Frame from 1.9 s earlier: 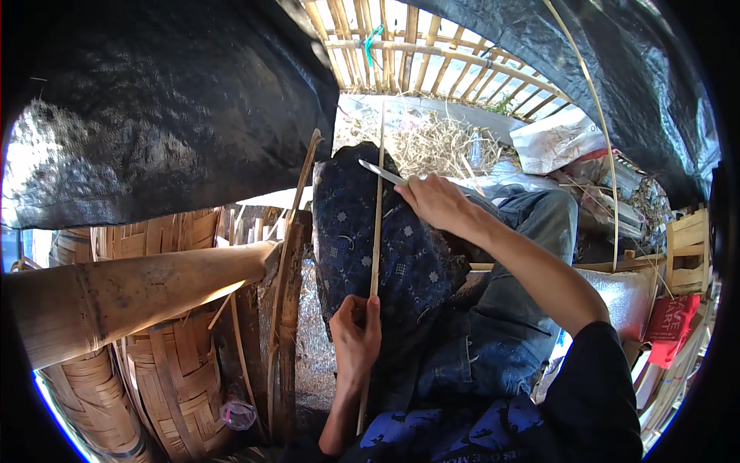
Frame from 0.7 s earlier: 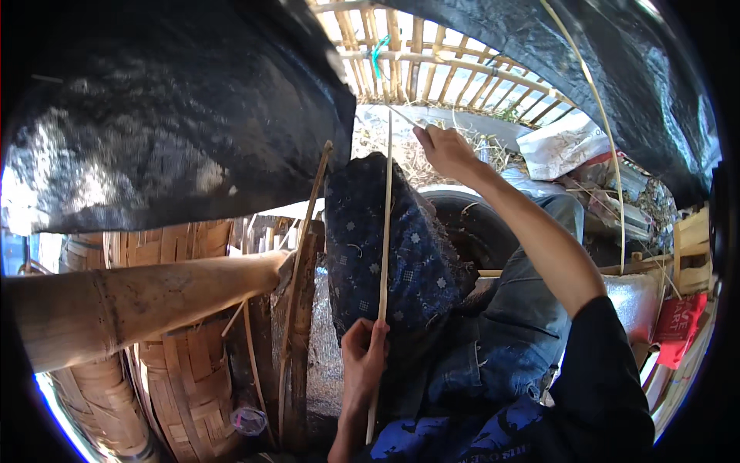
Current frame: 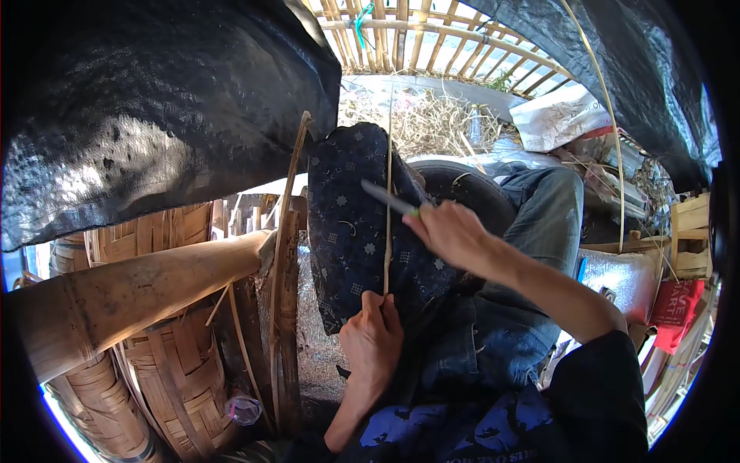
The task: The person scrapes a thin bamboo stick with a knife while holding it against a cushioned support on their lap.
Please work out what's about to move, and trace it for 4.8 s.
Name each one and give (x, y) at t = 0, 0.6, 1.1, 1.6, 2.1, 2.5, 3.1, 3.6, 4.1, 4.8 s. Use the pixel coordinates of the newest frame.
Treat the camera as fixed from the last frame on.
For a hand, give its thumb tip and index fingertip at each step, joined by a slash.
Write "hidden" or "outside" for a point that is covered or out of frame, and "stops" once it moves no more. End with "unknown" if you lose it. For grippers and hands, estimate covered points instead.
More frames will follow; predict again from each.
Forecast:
thin bamboo stick: (387, 243) (384, 237) (382, 241) (370, 241) (371, 243) (377, 248) (369, 247) (365, 247) (365, 258) (370, 245)
knife with green handle: (399, 205) (404, 206) (391, 181) (393, 192) (382, 213) (386, 173) (375, 170) (372, 146) (374, 136) (387, 209)
left hand: (389, 297)/(379, 309) (383, 297)/(373, 306) (382, 299)/(372, 308) (366, 294)/(380, 310) (370, 295)/(384, 311) (376, 302)/(388, 319) (367, 305)/(381, 322) (364, 318)/(378, 334) (360, 329)/(375, 345) (359, 303)/(374, 315)
right hand: (408, 225)/(432, 230) (419, 215)/(442, 228) (402, 189)/(426, 202) (414, 205)/(425, 209) (396, 223)/(424, 227) (394, 185)/(418, 198) (384, 178)/(408, 186) (384, 156)/(405, 176) (381, 142)/(400, 164) (400, 219)/(423, 225)

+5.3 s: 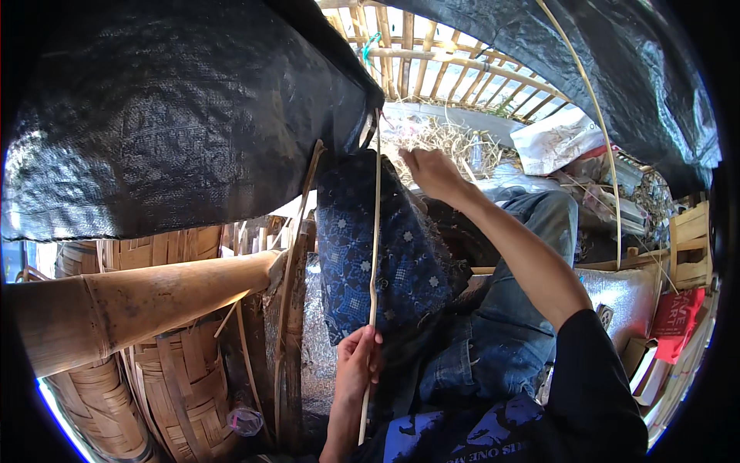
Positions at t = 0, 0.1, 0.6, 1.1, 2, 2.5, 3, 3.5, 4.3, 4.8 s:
thin bamboo stick: (375, 266) (364, 267) (381, 265) (385, 263) (392, 260) (394, 268) (386, 269) (381, 273) (369, 273) (373, 272)
knife with green handle: (402, 150) (402, 164) (396, 243) (407, 251) (396, 213) (405, 201) (407, 215) (398, 228) (384, 250) (389, 246)
left hand: (368, 325)/(380, 341) (365, 320)/(378, 335) (382, 311)/(382, 321) (386, 315)/(379, 324) (389, 311)/(383, 320) (392, 320)/(386, 329) (381, 331)/(377, 338) (373, 352)/(370, 362) (362, 321)/(373, 337) (360, 313)/(374, 333)
right hand: (402, 151)/(416, 170) (397, 168)/(410, 185) (411, 255)/(433, 255) (418, 260)/(441, 269) (407, 223)/(422, 233) (411, 211)/(427, 223) (421, 224)/(437, 232) (417, 151)/(426, 175) (398, 265)/(423, 269) (404, 260)/(426, 265)

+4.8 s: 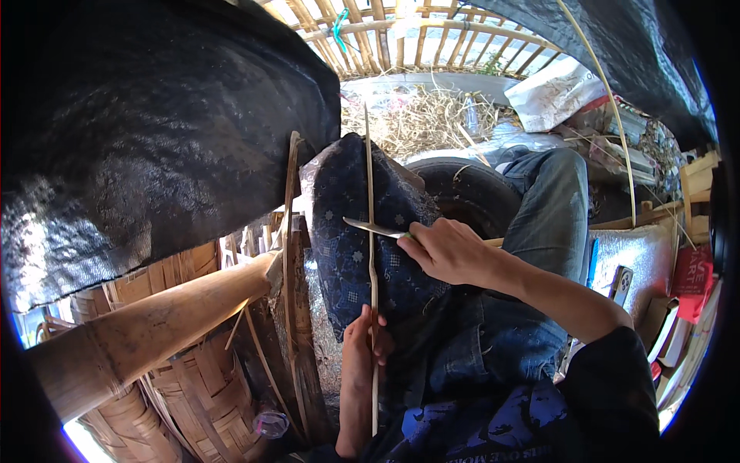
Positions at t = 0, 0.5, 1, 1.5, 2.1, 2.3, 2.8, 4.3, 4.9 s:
knife with green handle: (385, 231) (382, 232) (381, 212) (386, 233) (389, 224) (392, 229) (383, 225) (375, 124) (402, 129)
left hand: (363, 305)/(381, 325) (368, 305)/(383, 327) (366, 308)/(381, 332) (379, 304)/(395, 329) (376, 301)/(389, 326) (380, 300)/(392, 327) (383, 296)/(398, 324) (383, 324)/(389, 346) (387, 327)/(382, 343)
right hand: (402, 246)/(427, 247) (395, 246)/(421, 247) (396, 217)/(419, 228) (398, 246)/(427, 251) (406, 233)/(426, 241) (407, 240)/(430, 244) (395, 237)/(419, 240) (385, 126)/(398, 145) (411, 125)/(429, 135)

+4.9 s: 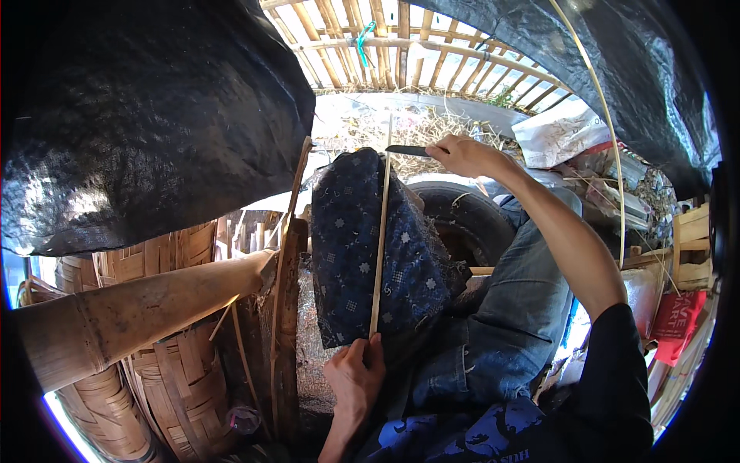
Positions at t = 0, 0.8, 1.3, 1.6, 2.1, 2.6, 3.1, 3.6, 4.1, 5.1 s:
thin bamboo stick: (379, 269) (389, 271) (374, 262) (367, 260) (372, 267) (377, 270) (373, 263) (376, 270) (381, 276) (379, 270)
knife with green handle: (416, 150) (414, 180) (414, 139) (393, 134) (404, 150) (417, 156) (387, 224) (404, 162) (416, 170) (394, 206)
left hand: (376, 338)/(368, 353) (384, 333)/(376, 351) (371, 329)/(363, 347) (365, 321)/(361, 335) (368, 321)/(362, 341) (371, 321)/(365, 338) (370, 314)/(362, 332) (373, 315)/(366, 330) (379, 316)/(371, 332) (379, 314)/(372, 330)
right hand: (427, 148)/(441, 160) (425, 176)/(434, 183) (426, 137)/(442, 146) (405, 132)/(419, 142) (413, 149)/(434, 161) (430, 156)/(440, 165) (400, 221)/(418, 225) (416, 161)/(437, 172) (427, 175)/(445, 186) (402, 202)/(426, 211)

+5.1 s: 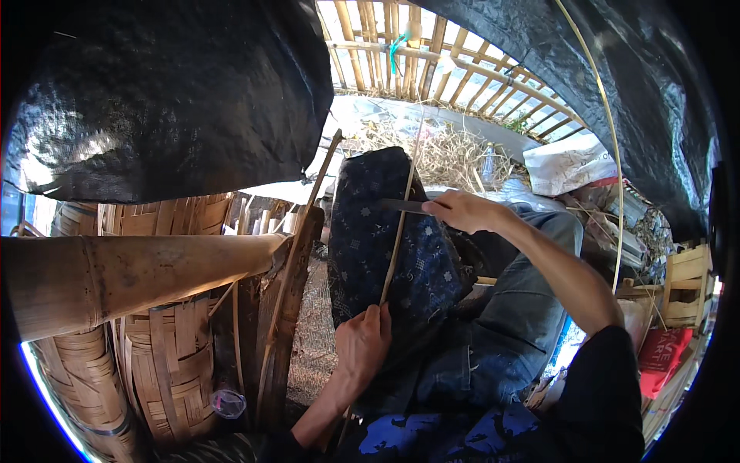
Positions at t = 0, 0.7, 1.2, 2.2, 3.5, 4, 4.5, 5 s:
knife with green handle: (413, 207) (432, 178) (436, 180) (431, 189) (430, 180) (432, 202) (432, 175) (422, 205)
right hand: (422, 204)/(441, 216) (445, 182)/(458, 194) (447, 182)/(465, 190) (447, 197)/(459, 206) (440, 185)/(451, 204) (444, 206)/(457, 223) (444, 183)/(456, 202) (433, 210)/(448, 230)

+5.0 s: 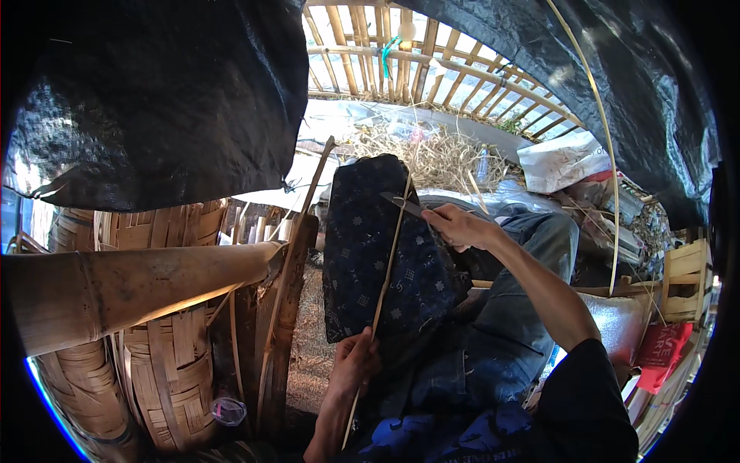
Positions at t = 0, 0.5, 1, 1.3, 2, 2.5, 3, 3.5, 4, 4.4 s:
thin bamboo stick: (387, 275) (376, 266) (371, 264) (374, 268) (368, 261) (372, 266) stops
knife with green handle: (412, 208) (414, 170) (390, 182) (398, 190) (407, 161) (410, 158) (411, 175) (395, 186) (427, 154) (419, 188)
left hand: (366, 326)/(371, 351) (358, 313)/(365, 339) (356, 301)/(363, 328) (358, 306)/(364, 331) (356, 300)/(360, 324) (357, 307)/(361, 333) (358, 305)/(362, 329) (355, 304)/(359, 331) (369, 319)/(368, 345) (360, 321)/(366, 350)
right hand: (423, 214)/(439, 233) (429, 182)/(435, 205) (401, 184)/(416, 200) (409, 192)/(420, 203) (416, 165)/(429, 183) (418, 161)/(434, 182) (421, 185)/(442, 200) (407, 187)/(426, 207) (438, 161)/(445, 175) (426, 189)/(433, 194)

